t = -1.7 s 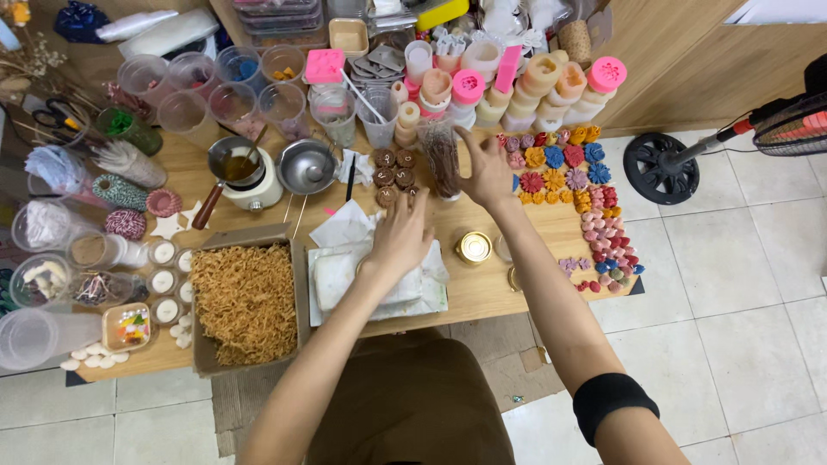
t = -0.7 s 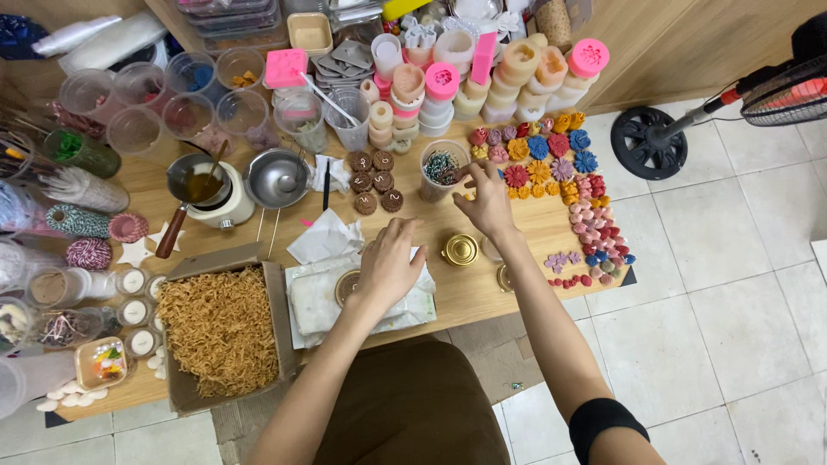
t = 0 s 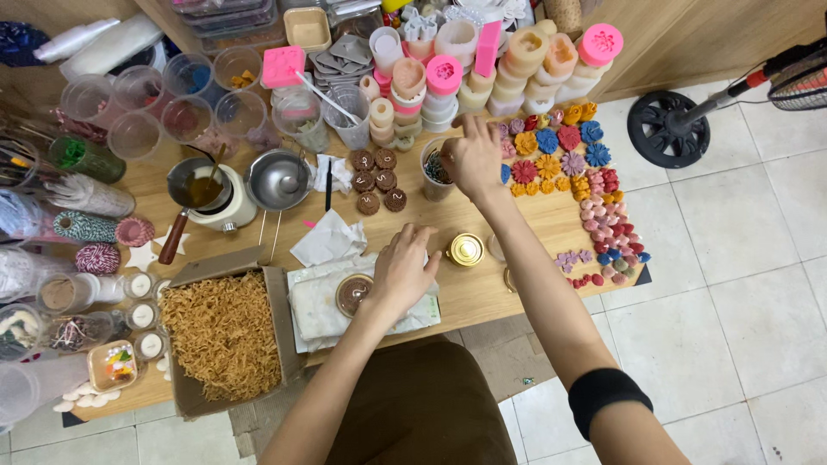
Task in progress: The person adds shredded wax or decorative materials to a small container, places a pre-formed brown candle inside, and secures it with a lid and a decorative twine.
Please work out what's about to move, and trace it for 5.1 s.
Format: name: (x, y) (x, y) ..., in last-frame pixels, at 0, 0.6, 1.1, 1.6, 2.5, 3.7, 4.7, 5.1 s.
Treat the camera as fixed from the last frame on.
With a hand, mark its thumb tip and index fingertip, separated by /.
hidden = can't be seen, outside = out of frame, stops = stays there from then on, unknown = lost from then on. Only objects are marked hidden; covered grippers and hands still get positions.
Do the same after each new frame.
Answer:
green and white twine piece: hidden (479, 136) (594, 77) (696, 110) (719, 229) (511, 297) (417, 332) (416, 347)
left hand: (437, 254)/(430, 230) (465, 180)/(435, 117) (460, 164)/(452, 128) (491, 198)/(506, 149) (501, 194)/(503, 171) (307, 398)/(300, 435) (388, 369)/(429, 361) (411, 369)/(443, 376)
right hand: (444, 163)/(446, 154) (480, 139)/(478, 136) (602, 86)/(603, 97) (762, 90)/(744, 102) outside (791, 196)/(766, 209) (436, 315)/(437, 325) (430, 325)/(427, 330)

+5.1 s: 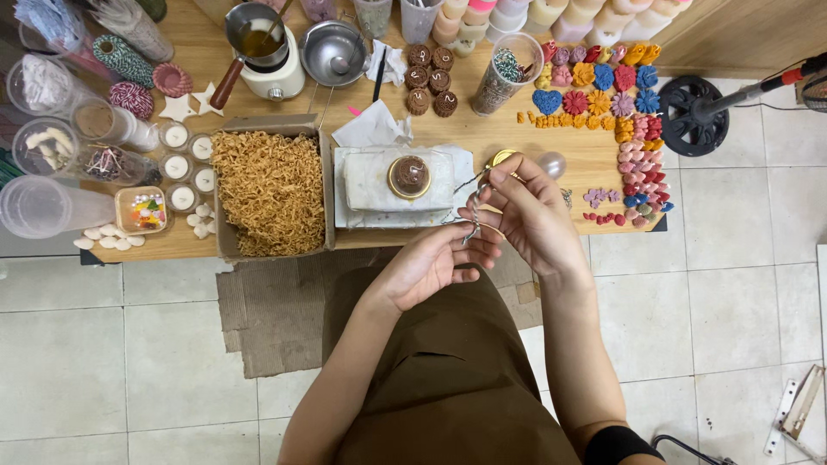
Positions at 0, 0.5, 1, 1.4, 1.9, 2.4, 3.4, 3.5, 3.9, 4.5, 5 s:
green and white twine piece: (477, 200) (485, 215) (475, 218) (477, 221) (433, 248) (422, 237) (422, 205) (421, 199) (405, 168) (418, 169) (414, 166)
left hand: (464, 226)/(493, 238) (464, 227)/(488, 241) (465, 231)/(468, 256) (449, 238)/(440, 264) (317, 285)/(315, 309) (346, 280)/(344, 294) (388, 172)/(400, 161) (392, 168)/(396, 158) (379, 169)/(374, 161) (416, 163)/(402, 139) (415, 167)/(399, 137)
right hand: (502, 174)/(497, 179) (513, 187)/(510, 192) (509, 188)/(506, 189) (550, 175)/(542, 189) (540, 188)/(536, 205) (499, 171)/(503, 187) (403, 176)/(414, 176) (409, 169)/(420, 168) (430, 171)/(432, 165) (429, 168)/(429, 160) (414, 206)/(410, 131)

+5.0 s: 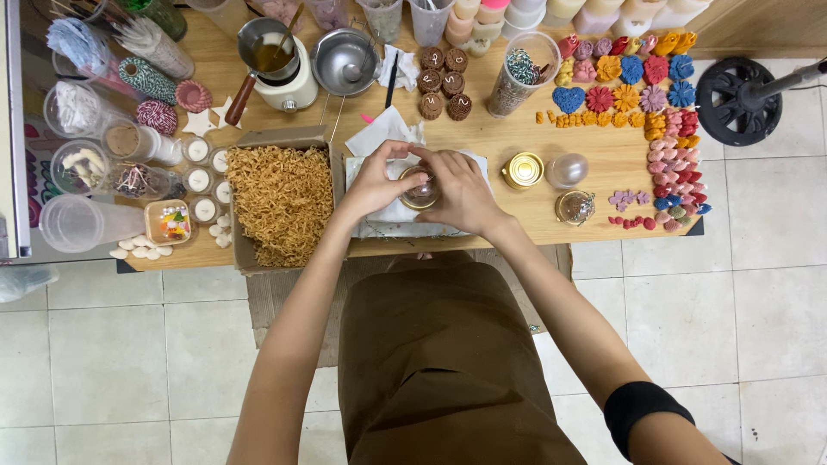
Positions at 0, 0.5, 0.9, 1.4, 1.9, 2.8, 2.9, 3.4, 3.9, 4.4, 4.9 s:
green and white twine piece: (423, 180) (422, 181) (426, 175) (422, 203) (434, 231) (408, 238) (405, 237) (407, 258) (410, 254) (411, 240) (415, 246)
brown candle in clear dome with gold base: (419, 187) (418, 190) (421, 184) (420, 212) (427, 247) (401, 217) (398, 213) (400, 213) (405, 229) (414, 238) (411, 245)
left hand: (424, 179)/(409, 148) (426, 181)/(409, 151) (427, 175)/(404, 138) (414, 193)/(422, 194) (423, 236)/(420, 228) (399, 211)/(388, 206) (397, 209)/(385, 205) (399, 209)/(388, 202) (404, 229)/(393, 213) (404, 235)/(401, 223) (412, 241)/(403, 234)
right hand: (422, 221)/(415, 147) (419, 212)/(421, 148) (424, 211)/(427, 141) (436, 243)/(431, 171) (446, 215)/(440, 208) (426, 242)/(426, 239) (425, 245)/(425, 242) (422, 263)/(419, 258) (429, 257)/(424, 257) (439, 244)/(429, 249) (439, 238)/(443, 249)

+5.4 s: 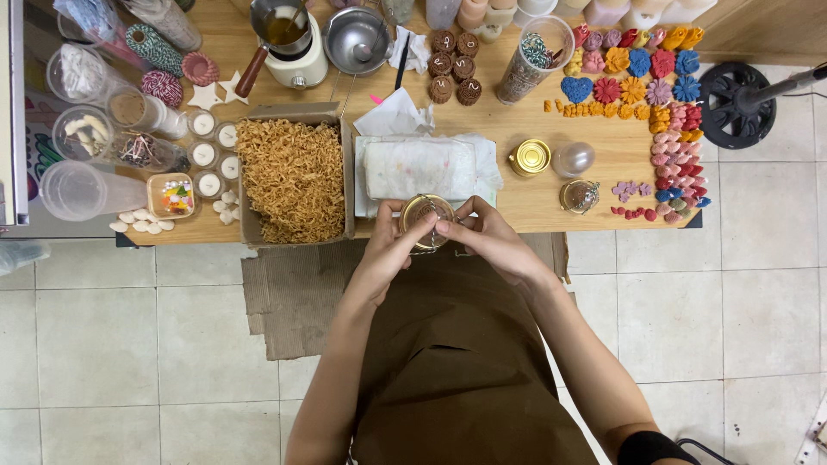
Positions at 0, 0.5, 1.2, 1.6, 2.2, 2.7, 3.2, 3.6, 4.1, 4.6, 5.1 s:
green and white twine piece: (432, 226) (433, 220) (417, 169) stops
brown candle in clear dome with gold base: (428, 221) (427, 216) (413, 170) stops
left hand: (432, 215)/(417, 211) (434, 212)/(418, 188) (416, 165)/(399, 142) (410, 161)/(407, 139) (409, 196)/(404, 145) (410, 195)/(405, 145) (398, 195)/(385, 140) (395, 189)/(387, 135) (426, 183)/(414, 146) (427, 187)/(416, 147) (428, 196)/(412, 140)
right hand: (442, 225)/(454, 222) (442, 221)/(454, 217) (421, 181)/(449, 155) (414, 183)/(414, 147) (432, 194)/(418, 143) (425, 193)/(419, 143) (446, 188)/(436, 134) (449, 172)/(438, 146) (449, 164)/(451, 160) (449, 163)/(451, 159) (439, 183)/(428, 133)

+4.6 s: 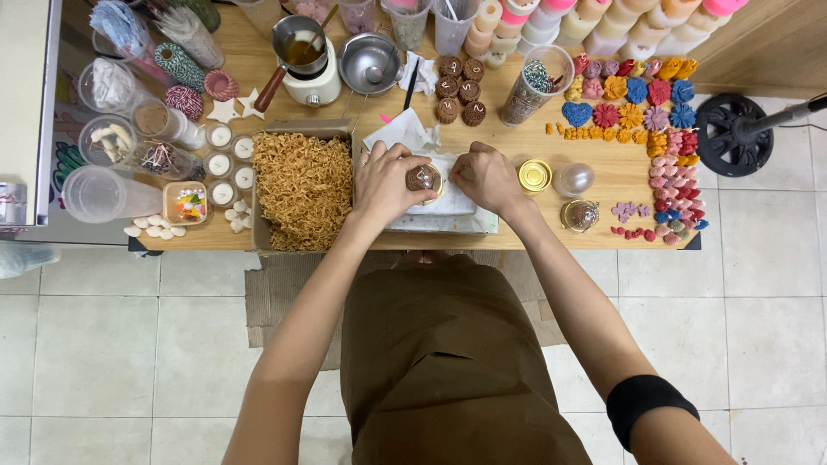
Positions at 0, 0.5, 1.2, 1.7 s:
green and white twine piece: (432, 180) (426, 178) (415, 178) (418, 174)
left hand: (433, 200)/(424, 162) (434, 209)/(421, 156) (391, 175)/(385, 176) (391, 167)/(377, 173)
right hand: (455, 178)/(457, 174) (445, 196)/(436, 148) (424, 200)/(417, 162) (438, 201)/(432, 145)

